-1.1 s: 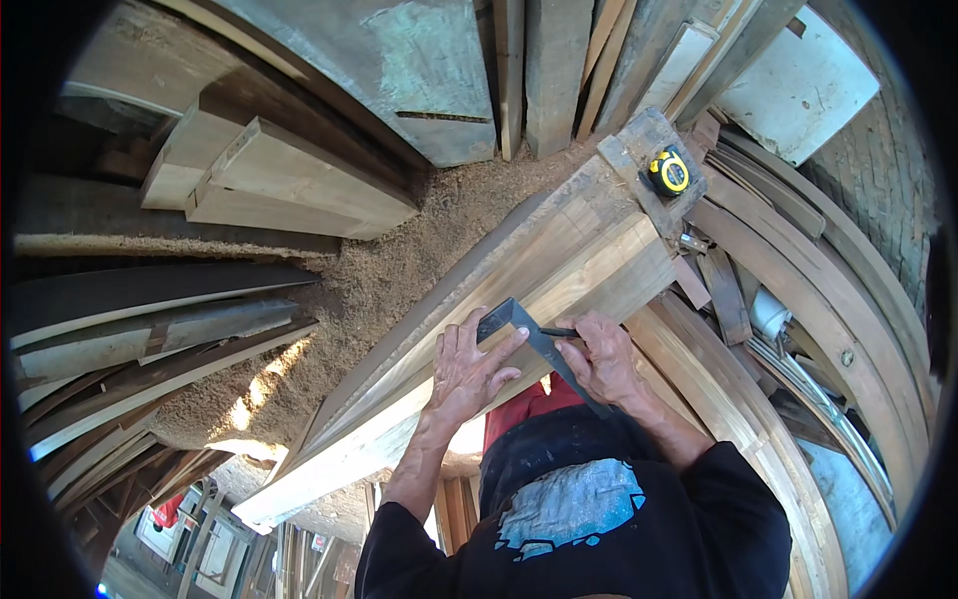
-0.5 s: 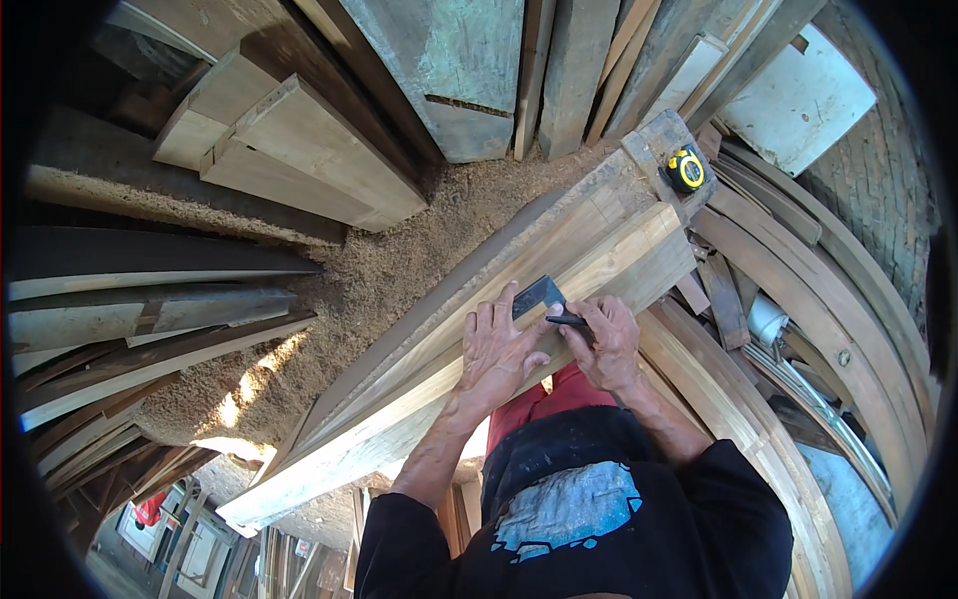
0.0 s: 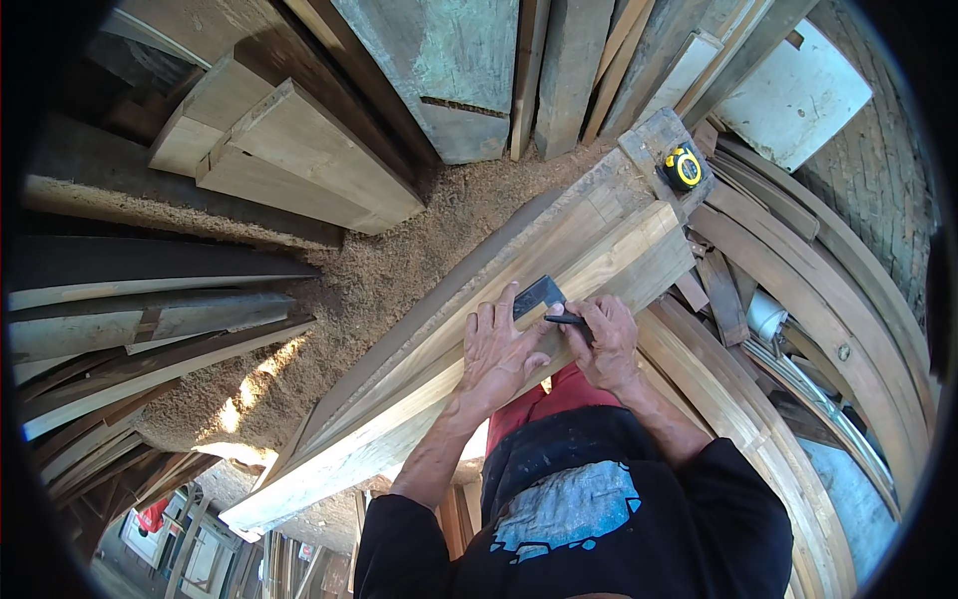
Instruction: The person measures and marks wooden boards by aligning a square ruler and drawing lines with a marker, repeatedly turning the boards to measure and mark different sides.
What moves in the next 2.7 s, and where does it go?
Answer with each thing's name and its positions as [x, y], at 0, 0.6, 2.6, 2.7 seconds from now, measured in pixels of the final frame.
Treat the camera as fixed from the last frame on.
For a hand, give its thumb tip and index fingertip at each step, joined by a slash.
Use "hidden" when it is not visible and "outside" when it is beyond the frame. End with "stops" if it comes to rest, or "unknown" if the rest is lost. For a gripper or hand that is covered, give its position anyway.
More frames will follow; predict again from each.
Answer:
black marker pen: [569, 320] [611, 315] [562, 319] [562, 319]
right hand: [569, 327]/[572, 305] [597, 313]/[594, 299] [563, 332]/[568, 311] [563, 332]/[568, 311]

